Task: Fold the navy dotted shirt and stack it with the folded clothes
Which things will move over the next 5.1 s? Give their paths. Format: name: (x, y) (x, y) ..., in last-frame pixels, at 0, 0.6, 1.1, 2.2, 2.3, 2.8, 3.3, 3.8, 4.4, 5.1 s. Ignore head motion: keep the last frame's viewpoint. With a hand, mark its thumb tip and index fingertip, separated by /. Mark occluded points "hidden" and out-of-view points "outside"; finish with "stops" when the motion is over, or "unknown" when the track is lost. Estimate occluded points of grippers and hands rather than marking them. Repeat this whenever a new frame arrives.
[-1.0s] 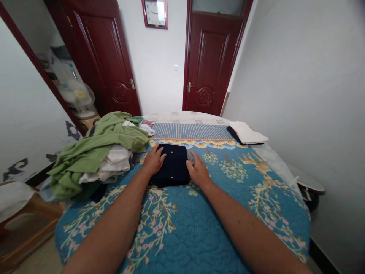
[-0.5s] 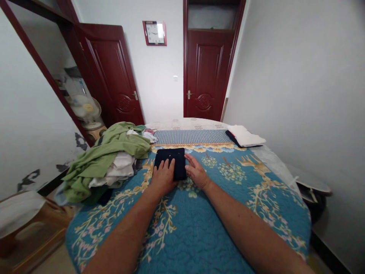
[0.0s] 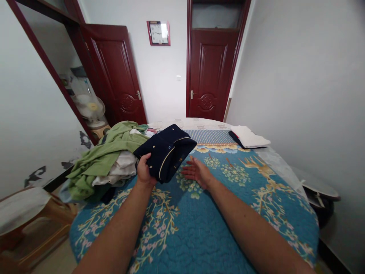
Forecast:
navy dotted polo shirt: (179, 161) (187, 159) (194, 179) (200, 179) stops
right hand: (193, 157)/(186, 163) (200, 159)/(197, 155) (203, 163)/(201, 164) (212, 154)/(211, 156) (212, 154)/(210, 155) (221, 154)/(219, 153) unknown

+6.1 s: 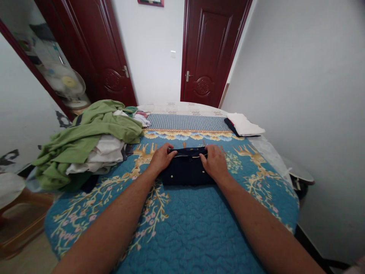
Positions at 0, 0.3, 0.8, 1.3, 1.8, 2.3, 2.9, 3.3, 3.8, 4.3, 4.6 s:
left hand: (176, 151)/(174, 148) (186, 162)/(187, 157) (188, 165)/(185, 152) (189, 166)/(185, 151) (188, 165)/(184, 152) (187, 167)/(185, 151) (188, 165)/(178, 149) (189, 164)/(185, 148) (193, 163)/(190, 154) (188, 170)/(180, 153) (166, 161)/(164, 149)
right hand: (202, 154)/(204, 150) (200, 156)/(200, 157) (192, 167)/(191, 156) (198, 160)/(194, 158) (198, 165)/(193, 162) (202, 166)/(194, 163) (193, 168)/(199, 155) (192, 167)/(198, 155) (199, 165)/(203, 154) (199, 168)/(202, 156) (209, 160)/(209, 153)

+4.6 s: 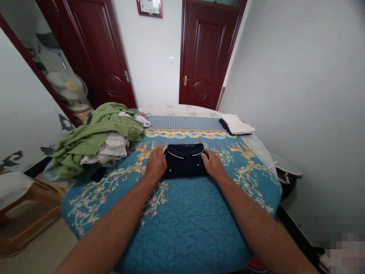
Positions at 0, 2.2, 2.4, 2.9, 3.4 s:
navy dotted polo shirt: (185, 161) (185, 161) (189, 160) (237, 142) (261, 122)
right hand: (204, 155)/(204, 149) (201, 161)/(198, 154) (203, 156)/(201, 151) (246, 142)/(245, 138) (271, 124)/(272, 121)

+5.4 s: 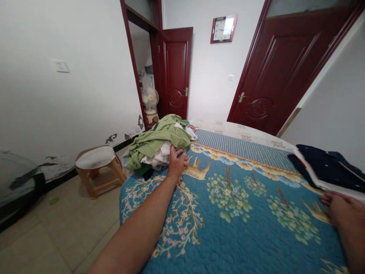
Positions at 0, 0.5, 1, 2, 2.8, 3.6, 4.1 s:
light green T-shirt: (160, 139) (151, 139) (177, 148) (201, 148) (215, 173) (221, 168) (220, 167)
left hand: (186, 153)/(174, 145) (198, 148)/(202, 151) (232, 188)/(236, 185) (202, 153)/(203, 154) (205, 153)/(203, 151) (240, 199)/(239, 172) (244, 198)/(249, 205)

